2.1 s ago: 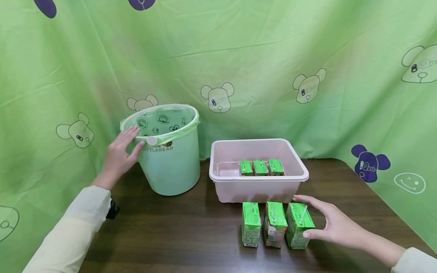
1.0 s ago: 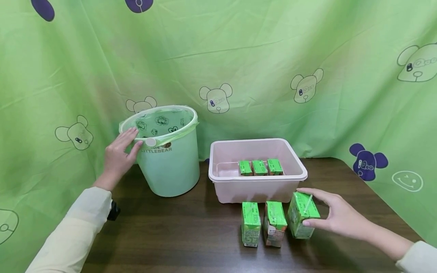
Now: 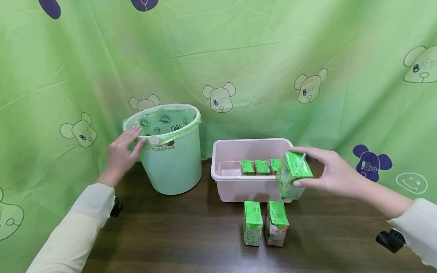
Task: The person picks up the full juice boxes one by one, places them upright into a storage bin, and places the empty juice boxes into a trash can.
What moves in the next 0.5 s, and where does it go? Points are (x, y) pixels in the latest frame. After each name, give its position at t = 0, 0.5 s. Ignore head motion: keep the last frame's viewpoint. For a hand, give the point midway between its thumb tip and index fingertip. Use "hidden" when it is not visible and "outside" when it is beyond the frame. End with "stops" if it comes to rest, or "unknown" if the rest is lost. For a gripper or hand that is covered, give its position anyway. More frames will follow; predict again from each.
green juice box with straw: (293, 176) (256, 146)
right hand: (303, 167) (265, 139)

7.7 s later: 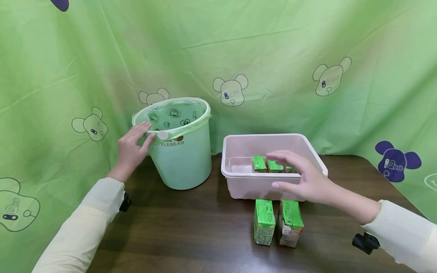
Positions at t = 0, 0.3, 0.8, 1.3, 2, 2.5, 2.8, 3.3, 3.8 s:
green and orange juice box: (290, 223) (290, 223) (290, 223) (290, 224) (290, 224) (293, 216) (295, 211) (294, 192) (280, 164)
right hand: (281, 171) (290, 188) (297, 205) (296, 214) (295, 216) (298, 207) (300, 201) (300, 182) (289, 155)

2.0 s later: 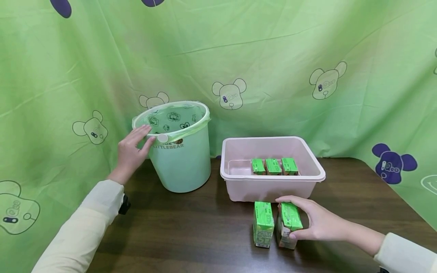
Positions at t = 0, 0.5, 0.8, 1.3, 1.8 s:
green and orange juice box: (289, 225) (291, 217) (293, 211) (291, 193) (278, 165)
right hand: (294, 218) (296, 209) (299, 202) (298, 183) (287, 157)

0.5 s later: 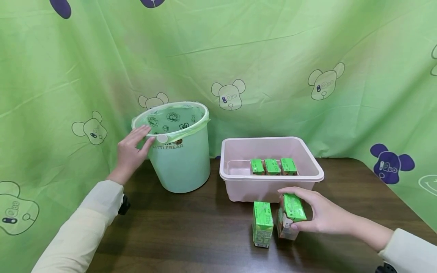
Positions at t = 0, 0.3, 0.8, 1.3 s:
green and orange juice box: (290, 217) (292, 211) (290, 192) (277, 165)
right hand: (295, 208) (297, 202) (296, 183) (286, 157)

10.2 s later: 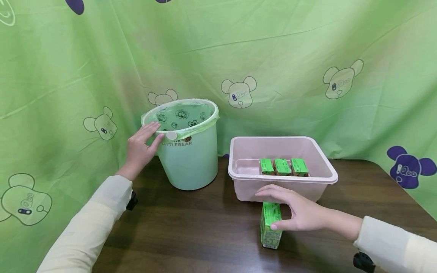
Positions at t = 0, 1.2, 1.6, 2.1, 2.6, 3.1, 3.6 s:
green juice box: (271, 225) (272, 225) (268, 221) (258, 214) (245, 191) (232, 158) (216, 120)
right hand: (273, 210) (276, 218) (273, 214) (265, 205) (254, 183) (243, 152) (229, 112)

